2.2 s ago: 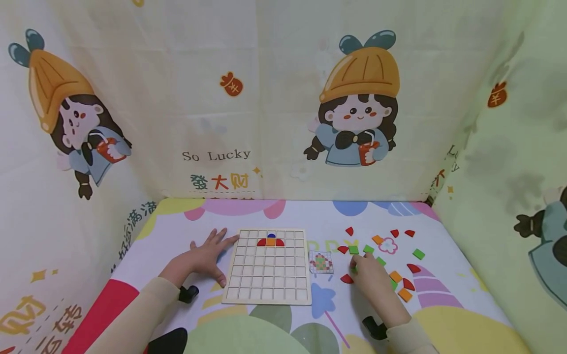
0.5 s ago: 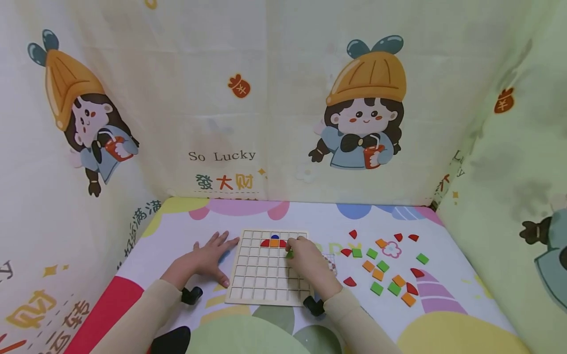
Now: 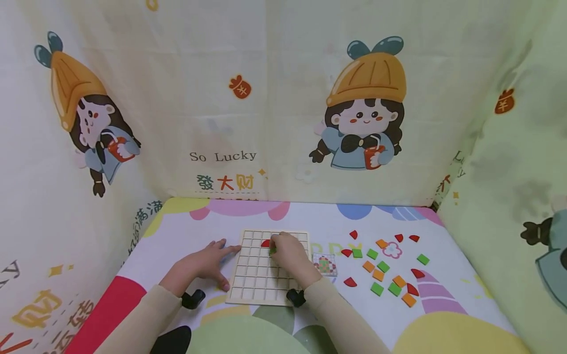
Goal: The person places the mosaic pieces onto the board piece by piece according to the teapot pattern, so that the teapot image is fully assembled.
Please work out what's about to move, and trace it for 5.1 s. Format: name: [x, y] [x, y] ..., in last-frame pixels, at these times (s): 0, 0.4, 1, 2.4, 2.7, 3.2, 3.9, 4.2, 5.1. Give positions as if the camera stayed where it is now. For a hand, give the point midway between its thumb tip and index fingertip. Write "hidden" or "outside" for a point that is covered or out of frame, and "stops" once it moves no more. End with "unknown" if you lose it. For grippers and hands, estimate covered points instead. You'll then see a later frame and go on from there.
green square tile: [357, 254] [357, 254] [357, 254] [357, 254] [357, 254] [358, 252] [358, 250] [358, 249] [327, 243]
right hand: [272, 255] [264, 253] [261, 263] [303, 257] [318, 249] [346, 250] [360, 255] [360, 252] [327, 246]

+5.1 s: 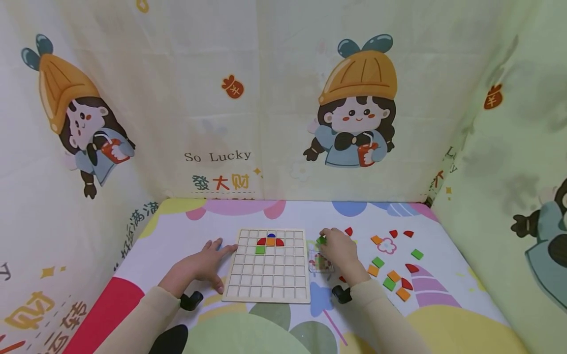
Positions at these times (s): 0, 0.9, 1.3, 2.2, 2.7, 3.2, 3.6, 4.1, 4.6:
green square tile: [322, 240] [280, 243] [271, 245] [268, 250] stops
green square tile: hidden [353, 264] [353, 264] [353, 264] [353, 264] [353, 264] [353, 263] [353, 262] [339, 254]
right hand: [322, 243] [279, 248] [271, 251] [270, 256] [284, 255] [315, 260] [343, 264] [353, 268] [339, 261]

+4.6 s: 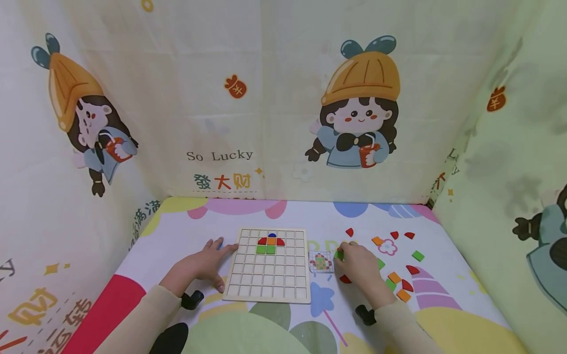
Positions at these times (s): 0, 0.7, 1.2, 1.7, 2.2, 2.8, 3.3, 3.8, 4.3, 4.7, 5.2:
green square tile: [340, 255] [307, 244] [288, 245] [281, 244] [281, 249] stops
right hand: [340, 262] [306, 250] [285, 250] [278, 250] [280, 255] [279, 261] [291, 261] [319, 266] [348, 272] [355, 275] [360, 278]

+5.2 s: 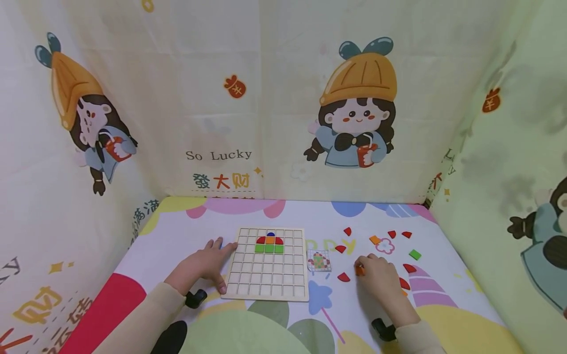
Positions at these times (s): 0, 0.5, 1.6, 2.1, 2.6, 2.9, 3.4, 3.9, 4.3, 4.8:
orange square tile: [360, 269] [343, 261] [273, 247] [258, 252] [258, 254] stops
right hand: [358, 276] [342, 268] [269, 252] [255, 255] [255, 259] [259, 264] [259, 266] [277, 265] [301, 270] [332, 278]

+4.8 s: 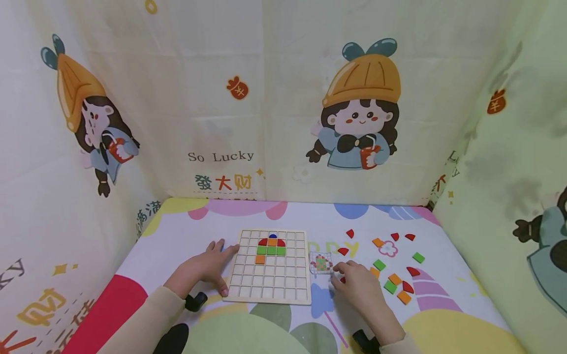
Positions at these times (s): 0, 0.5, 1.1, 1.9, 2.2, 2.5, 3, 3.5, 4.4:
green square tile: [372, 286] [372, 286] [370, 285] [351, 271] [339, 264] [322, 259] [294, 254] [275, 253] [269, 258]
right hand: [334, 281] [369, 290] [372, 292] [353, 278] [340, 272] [323, 265] [293, 259] [274, 257] [269, 263]

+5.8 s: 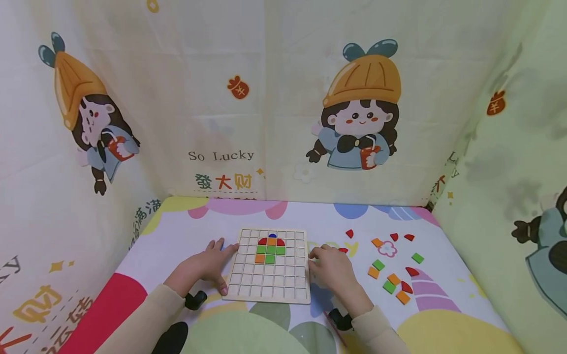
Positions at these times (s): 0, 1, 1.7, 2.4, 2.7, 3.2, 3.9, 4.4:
orange square tile: [373, 272] [370, 273] [371, 271] [338, 260] [323, 256] [301, 253] [279, 257] [279, 258]
right hand: [310, 264] [368, 277] [373, 277] [338, 266] [323, 263] [297, 259] [277, 260] [277, 261]

